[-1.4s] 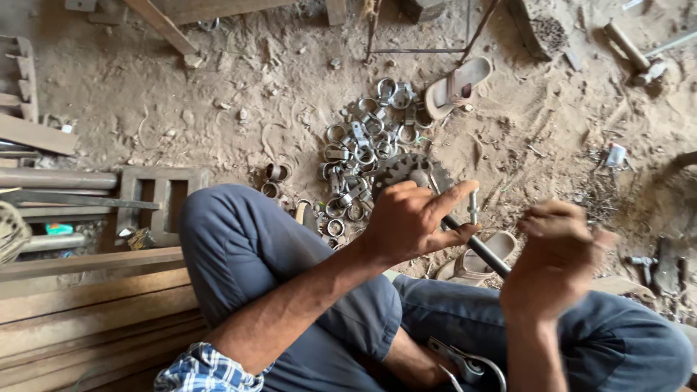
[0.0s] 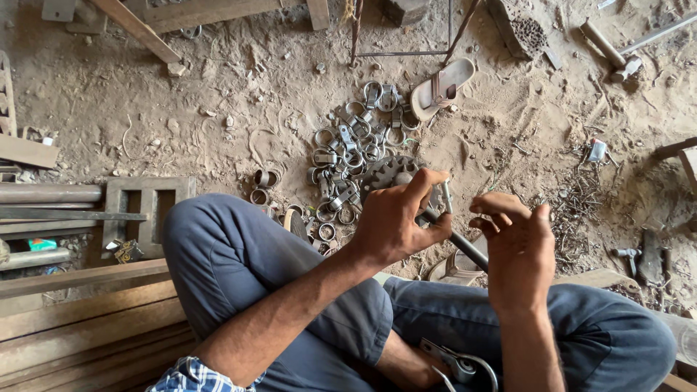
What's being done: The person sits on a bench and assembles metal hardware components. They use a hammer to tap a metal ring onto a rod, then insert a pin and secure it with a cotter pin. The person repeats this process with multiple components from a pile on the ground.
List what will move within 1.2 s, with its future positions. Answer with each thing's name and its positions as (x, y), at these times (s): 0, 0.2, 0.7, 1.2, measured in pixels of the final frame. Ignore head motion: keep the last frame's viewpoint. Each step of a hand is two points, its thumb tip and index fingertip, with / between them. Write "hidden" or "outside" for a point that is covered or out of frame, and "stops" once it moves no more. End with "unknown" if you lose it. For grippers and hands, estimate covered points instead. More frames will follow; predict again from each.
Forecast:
small silver metal bolt: (446, 197) (448, 199) (460, 204) (455, 205)
left hand: (450, 212)/(441, 175) (456, 217)/(443, 179) (456, 231)/(465, 179) (456, 223)/(460, 175)
right hand: (550, 200)/(482, 204) (517, 212)/(454, 204) (458, 219)/(450, 215) (494, 214)/(459, 208)

